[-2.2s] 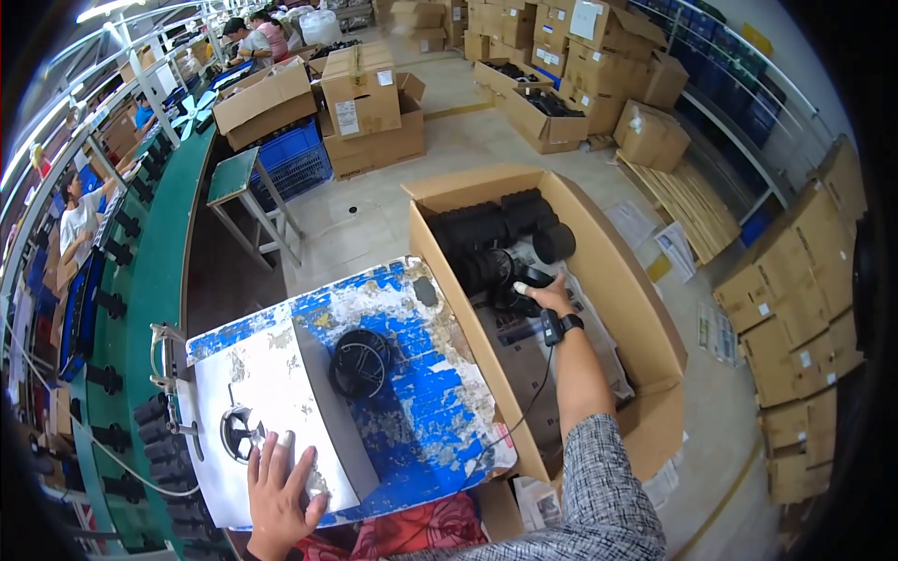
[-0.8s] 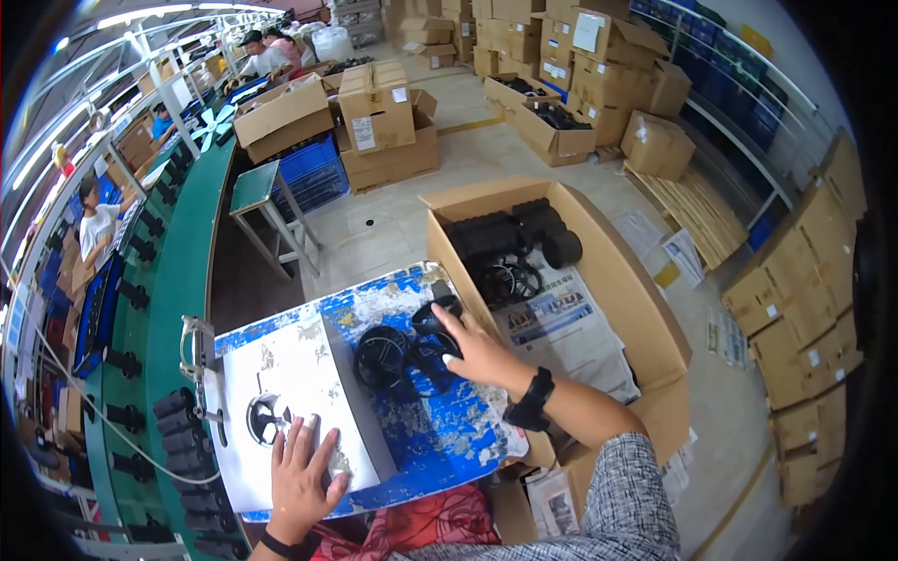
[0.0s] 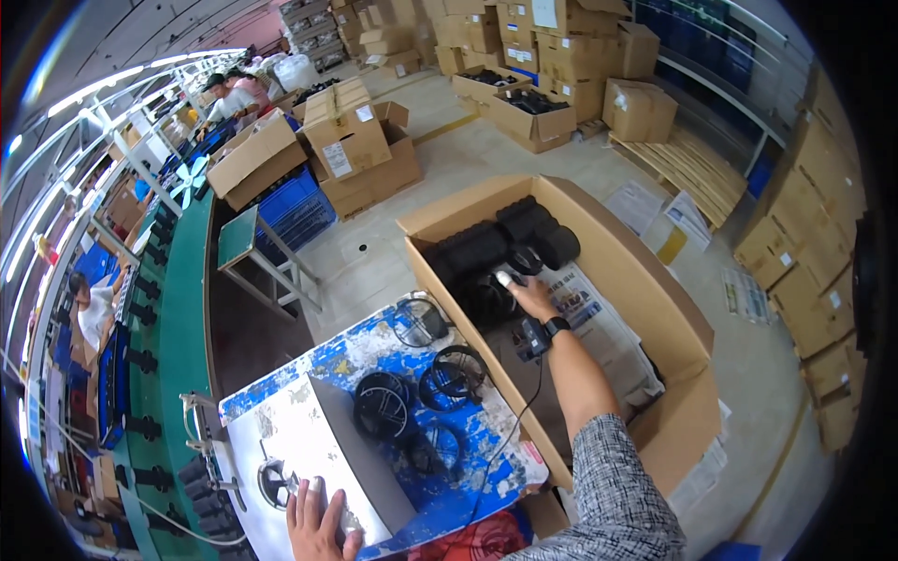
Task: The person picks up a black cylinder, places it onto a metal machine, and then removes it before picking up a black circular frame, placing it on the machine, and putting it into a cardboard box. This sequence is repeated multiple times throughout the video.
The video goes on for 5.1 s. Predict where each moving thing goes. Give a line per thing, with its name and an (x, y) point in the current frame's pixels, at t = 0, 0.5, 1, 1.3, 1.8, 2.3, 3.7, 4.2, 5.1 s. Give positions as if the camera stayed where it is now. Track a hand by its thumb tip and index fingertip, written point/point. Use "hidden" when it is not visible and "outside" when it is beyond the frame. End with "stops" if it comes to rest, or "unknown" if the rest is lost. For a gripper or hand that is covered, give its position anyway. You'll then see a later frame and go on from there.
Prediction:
bunch of black circular frames: (484, 299) (480, 287) (491, 285) (475, 286) (495, 287) (493, 286) (430, 413) stops
few black circular frames: hidden hidden hidden hidden hidden hidden (529, 379) (533, 359) (511, 313)
right hand: (504, 282)/(528, 278) (466, 299)/(500, 270) (477, 304)/(500, 266) (475, 302)/(489, 265) (484, 309)/(513, 264) (496, 294)/(504, 267) (449, 384)/(426, 360) (534, 353)/(530, 344) (504, 324)/(488, 313)

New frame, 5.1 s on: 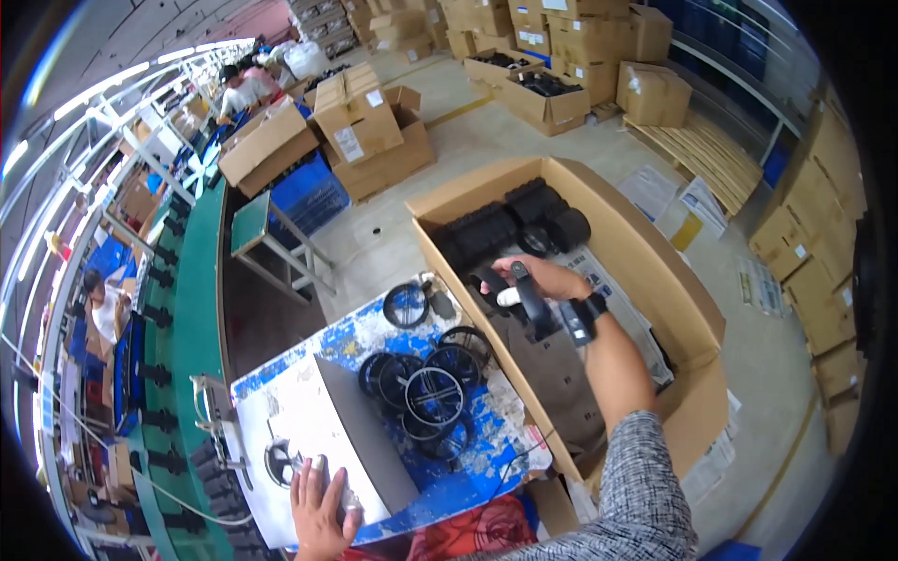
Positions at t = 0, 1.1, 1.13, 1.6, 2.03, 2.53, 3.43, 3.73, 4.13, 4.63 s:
few black circular frames: (516, 296) (496, 425) (496, 425) (496, 425) (496, 425) hidden hidden hidden hidden hidden
stack of black circular frames: (567, 230) (567, 230) (567, 230) (555, 231) (561, 243) (498, 417) (493, 426) (509, 411) (517, 391) (497, 411)
left hand: (358, 508)/(343, 472) (357, 509)/(343, 473) (359, 509)/(344, 473) (357, 505)/(343, 471) (361, 510)/(346, 475) (363, 505)/(348, 467) (479, 521)/(484, 503) (469, 518)/(485, 498) (481, 488)/(486, 468) (472, 528)/(476, 515)
right hand: (509, 307)/(493, 295) (523, 308)/(528, 287) (529, 279)/(538, 256) (544, 252)/(574, 210) (565, 256)/(577, 226) (517, 418)/(489, 371) (500, 446)/(505, 426) (526, 423)/(532, 407) (540, 399)/(546, 383) (496, 498)/(490, 473)

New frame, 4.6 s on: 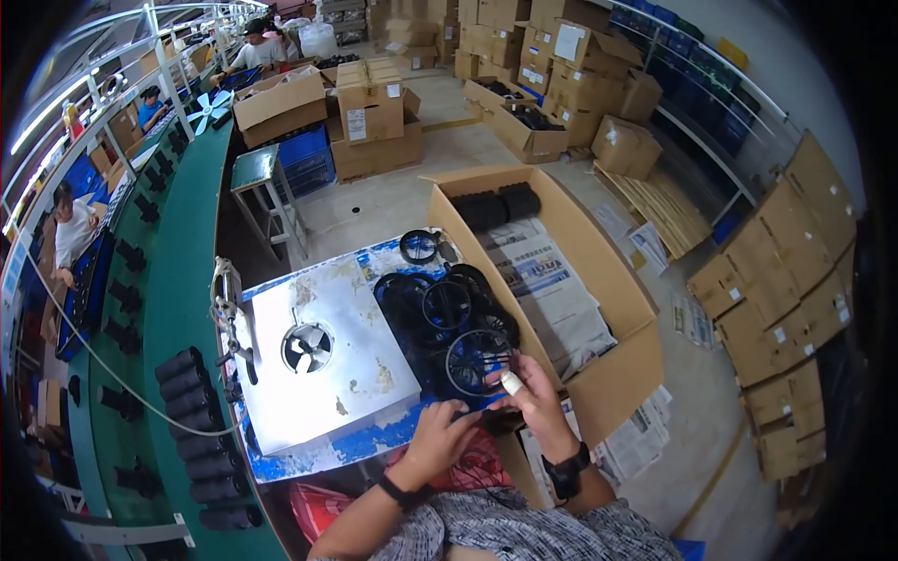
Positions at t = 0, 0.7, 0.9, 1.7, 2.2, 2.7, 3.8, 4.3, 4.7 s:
black circular frame: (478, 362) (322, 523) (328, 530) (314, 382) (301, 349) stops
left hand: (473, 429)/(479, 411) (304, 520)/(351, 485) (346, 530)/(356, 489) (316, 378)/(296, 359) (302, 353)/(281, 339) (303, 335)/(286, 323) (223, 361)/(216, 348) (307, 371)/(306, 351) (312, 367)/(312, 355)
right hand: (510, 373)/(501, 355) (366, 491)/(342, 504) (340, 487)/(315, 505) (334, 378)/(333, 341) (313, 359)/(324, 321) (321, 340)/(324, 302) (317, 372)/(310, 314) (318, 336)/(314, 306) (324, 326)/(321, 304)

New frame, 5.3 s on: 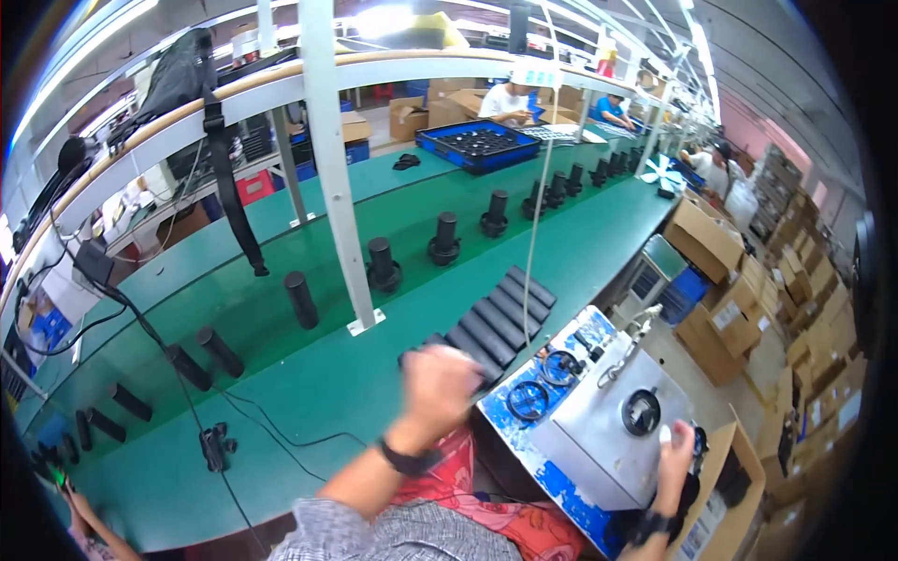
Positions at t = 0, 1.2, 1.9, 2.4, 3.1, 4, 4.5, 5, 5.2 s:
black circular frame: (641, 412) (641, 412) (641, 412) (641, 412) (641, 412) (671, 388) (579, 410) (478, 293) (485, 297)
black cylinder: (300, 299) (658, 456) (705, 411) (672, 397) (678, 400) (710, 381) (598, 422) (487, 283) (496, 285)
left hand: (474, 375)/(473, 368) (607, 444)/(613, 420) (592, 414)/(596, 402) (588, 421)/(593, 411) (587, 335)/(587, 328) (499, 404)/(513, 389) (535, 481)/(553, 454) (449, 309)/(441, 273) (408, 257)/(403, 233)
right hand: (668, 433)/(678, 424) (635, 449)/(635, 438) (672, 411)/(677, 404) (631, 405)/(659, 394) (634, 405)/(657, 392) (673, 393)/(692, 387) (544, 461)/(557, 441) (572, 473)/(590, 456) (602, 512)/(616, 504)

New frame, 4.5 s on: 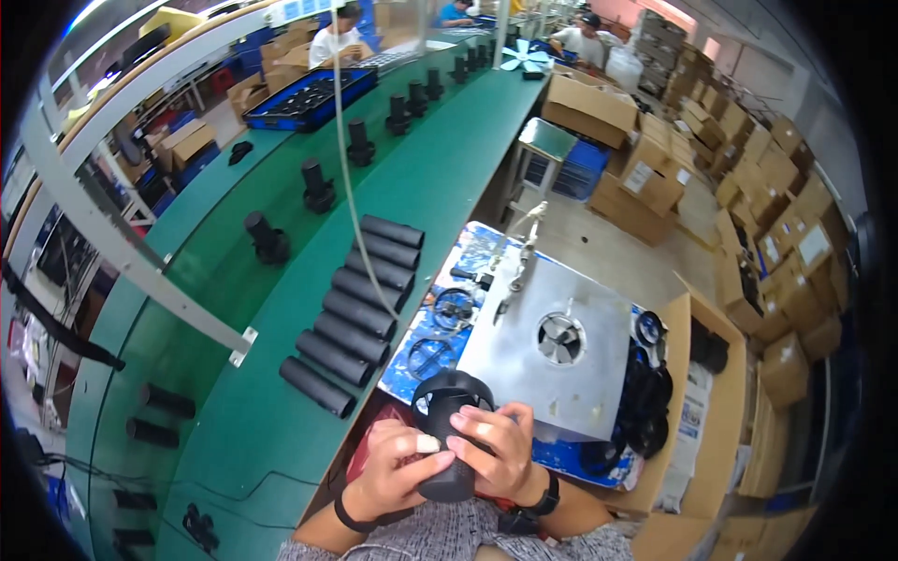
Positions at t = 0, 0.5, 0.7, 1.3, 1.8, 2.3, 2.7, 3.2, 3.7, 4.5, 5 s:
black circular frame: (452, 401) (271, 310) (272, 297) (280, 255) stops
black cylinder: (449, 456) (257, 307) (258, 290) (266, 235) stops
black circular frame: hidden hidden hidden (654, 390) (663, 392) (548, 455) (526, 434) (547, 401) (555, 326) stops
left hand: (451, 476)/(450, 450) (284, 313)/(253, 283) (249, 260)/(233, 239) (275, 286)/(256, 260) (489, 456)/(496, 442) (521, 441)/(520, 417) (510, 428)/(506, 404) (520, 391)/(511, 371) (539, 318)/(532, 297) (434, 276)/(438, 258) (484, 312)/(484, 297)
right hand: (447, 457)/(445, 439) (500, 442)/(510, 421) (559, 462)/(572, 450) (657, 398)/(662, 394) (666, 385)/(678, 385) (564, 453)/(586, 428) (537, 431)/(547, 406) (537, 401)/(567, 380) (558, 331)/(579, 310) (538, 357)/(570, 311) (543, 350)/(572, 308)

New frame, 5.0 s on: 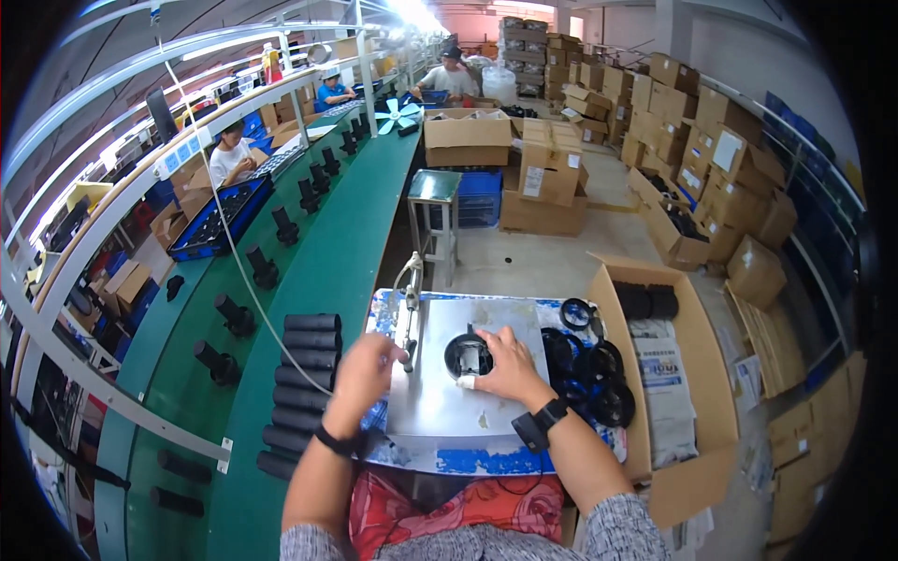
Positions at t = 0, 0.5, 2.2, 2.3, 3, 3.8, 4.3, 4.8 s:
black cylinder: (184, 466) (184, 466) (194, 467) (193, 480) (506, 324) (473, 335) (475, 337) (465, 337)
left hand: (401, 365)/(395, 353) (462, 383)/(468, 369) (196, 470)/(167, 452) (203, 482)/(168, 465) (434, 408)/(425, 386) (434, 414)/(430, 395) (371, 343)/(373, 338) (365, 341)/(363, 333)
right hand: (469, 378)/(483, 333) (476, 354)/(483, 336) (513, 412)/(515, 405) (509, 413)/(511, 405) (503, 327)/(510, 310) (467, 359)/(482, 325) (461, 360)/(484, 333) (459, 356)/(479, 328)

